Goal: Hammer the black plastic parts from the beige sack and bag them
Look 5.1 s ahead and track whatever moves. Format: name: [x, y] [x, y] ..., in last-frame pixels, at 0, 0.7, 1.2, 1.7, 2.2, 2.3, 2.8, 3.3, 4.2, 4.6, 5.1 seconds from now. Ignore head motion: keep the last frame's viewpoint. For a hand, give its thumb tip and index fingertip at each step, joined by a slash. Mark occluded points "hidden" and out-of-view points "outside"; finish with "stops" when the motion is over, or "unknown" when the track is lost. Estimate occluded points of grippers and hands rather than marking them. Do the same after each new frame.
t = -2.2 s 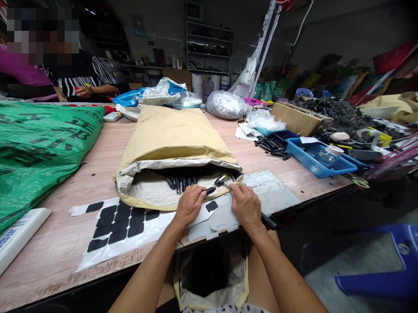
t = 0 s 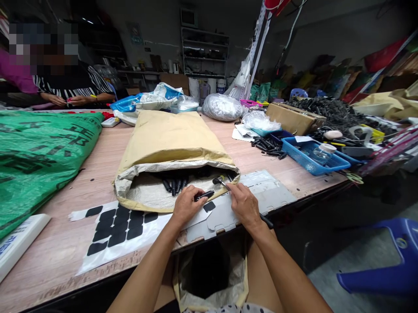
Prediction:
small hammer with black grip: [236, 196] [221, 207] [236, 197] [236, 197] [235, 197] [235, 196] [236, 196] [235, 197] [230, 198] [225, 203] [234, 196]
black plastic part: [204, 195] [201, 195] [203, 192] [203, 192] [217, 220] [225, 247] hidden hidden hidden hidden hidden
black plastic part: [184, 183] [184, 183] [184, 183] [184, 183] [184, 183] [184, 183] [184, 183] [186, 183] [203, 194] stops
left hand: [205, 197]/[205, 194] [205, 197]/[205, 197] [200, 191]/[203, 196] [200, 190]/[200, 201] [214, 223]/[216, 222] [222, 249]/[226, 248] [225, 251]/[225, 257] [187, 185]/[184, 185] [205, 197]/[205, 194] stops
right hand: [233, 191]/[226, 184] [222, 204]/[214, 195] [233, 192]/[226, 185] [231, 193]/[226, 186] [231, 193]/[226, 186] [231, 193]/[226, 186] [231, 193]/[227, 186] [230, 192]/[226, 186] [229, 197]/[221, 188] [224, 202]/[216, 193] [231, 191]/[225, 185]

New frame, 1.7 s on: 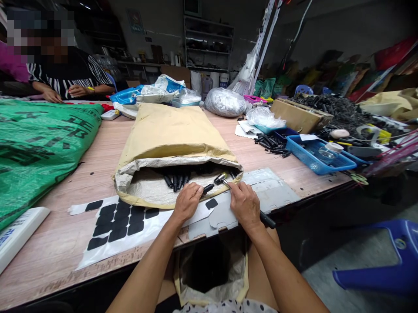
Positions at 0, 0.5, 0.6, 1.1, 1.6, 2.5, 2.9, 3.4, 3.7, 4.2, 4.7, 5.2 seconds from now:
small hammer with black grip: [238, 196] [238, 195] [238, 194] [239, 194] [238, 195] [233, 197] [228, 201] [237, 194] stops
black plastic part: [205, 190] [220, 218] [228, 246] hidden hidden hidden hidden hidden hidden hidden hidden hidden
black plastic part: [186, 179] [186, 179] [186, 179] [186, 179] [188, 179] [206, 191] [205, 192] [205, 190] [205, 190] [206, 190] [206, 190] [231, 232]
left hand: [202, 187]/[202, 198] [217, 221]/[219, 221] [225, 248]/[228, 246] [227, 250]/[227, 255] [188, 181]/[186, 181] [208, 194]/[207, 191] [207, 194]/[207, 193] [207, 192]/[207, 191] [204, 188]/[206, 193] [203, 187]/[202, 197] [204, 187]/[201, 198] [225, 233]/[226, 236]
right hand: [234, 191]/[229, 184] [234, 191]/[229, 184] [234, 191]/[229, 184] [234, 191]/[229, 184] [233, 190]/[229, 183] [232, 195]/[225, 186] [227, 200]/[219, 191] [234, 189]/[228, 182] stops

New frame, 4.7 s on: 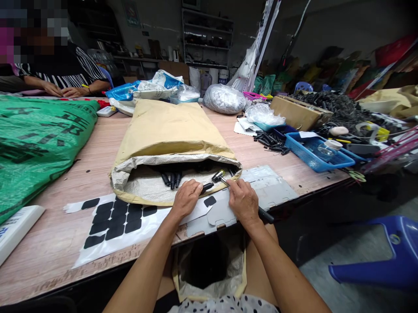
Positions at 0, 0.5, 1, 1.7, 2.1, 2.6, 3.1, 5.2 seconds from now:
small hammer with black grip: [237, 191] [237, 192] [237, 192] [237, 191] [237, 190] [230, 196] [227, 194] [237, 191]
black plastic part: [204, 188] [227, 229] hidden hidden hidden hidden hidden hidden
black plastic part: [178, 180] [178, 180] [178, 180] [204, 182] [205, 186] [204, 188] [205, 187] hidden
left hand: [202, 185]/[200, 196] [223, 231]/[224, 233] [227, 264]/[228, 263] [204, 186]/[202, 185] [206, 189]/[205, 186] [207, 190]/[206, 187] [206, 191]/[206, 187] [220, 282]/[222, 269]
right hand: [232, 188]/[227, 182] [232, 188]/[228, 182] [232, 188]/[228, 182] [232, 188]/[228, 182] [234, 187]/[228, 180] [230, 192]/[222, 182] [226, 193]/[218, 183] [232, 187]/[229, 181]

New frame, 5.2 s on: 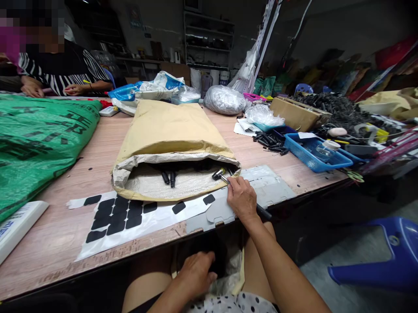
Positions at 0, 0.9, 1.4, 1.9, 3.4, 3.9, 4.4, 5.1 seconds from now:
small hammer with black grip: [236, 190] [237, 189] [234, 188] [224, 192] [234, 188] stops
black plastic part: [172, 179] [204, 183] [204, 185] [204, 185] [229, 267] hidden hidden hidden
black plastic part: [165, 177] [165, 177] [165, 177] [165, 177] [165, 177] [165, 177] [169, 181] [202, 185]
left hand: [218, 278]/[220, 265] [207, 185]/[205, 185] [206, 189]/[205, 186] [206, 189]/[205, 187] [227, 275]/[230, 261] [218, 258]/[220, 255] [166, 184]/[173, 182] [203, 188]/[204, 185]
right hand: [231, 186]/[228, 179] [231, 186]/[228, 179] [232, 185]/[226, 177] [223, 191]/[216, 184] [229, 184]/[225, 178] stops

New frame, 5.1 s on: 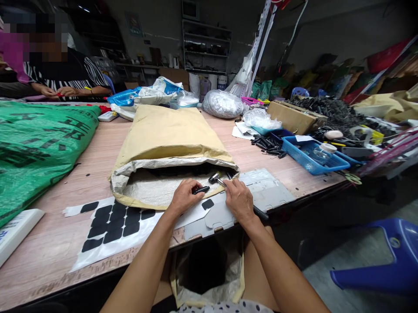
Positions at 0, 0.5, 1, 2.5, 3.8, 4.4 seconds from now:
small hammer with black grip: [233, 192] [227, 195] [218, 201] [233, 193] stops
left hand: [202, 193]/[203, 190] [203, 194]/[203, 190] [203, 194]/[202, 193] [217, 281]/[222, 273] [201, 195]/[201, 190] [204, 193]/[204, 191]
right hand: [229, 188]/[224, 182] [226, 193]/[218, 183] [219, 198]/[210, 189] [228, 189]/[225, 182] [228, 189]/[225, 183] [231, 188]/[225, 179]

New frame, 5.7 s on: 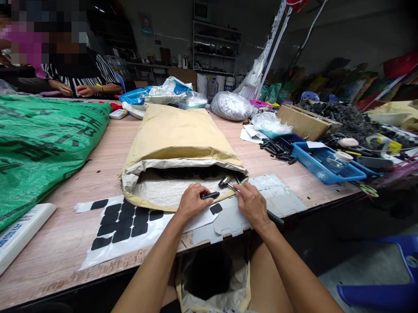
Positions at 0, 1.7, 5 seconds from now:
right hand: [239, 192]/[233, 185] [237, 195]/[235, 197] [237, 196]/[235, 198]

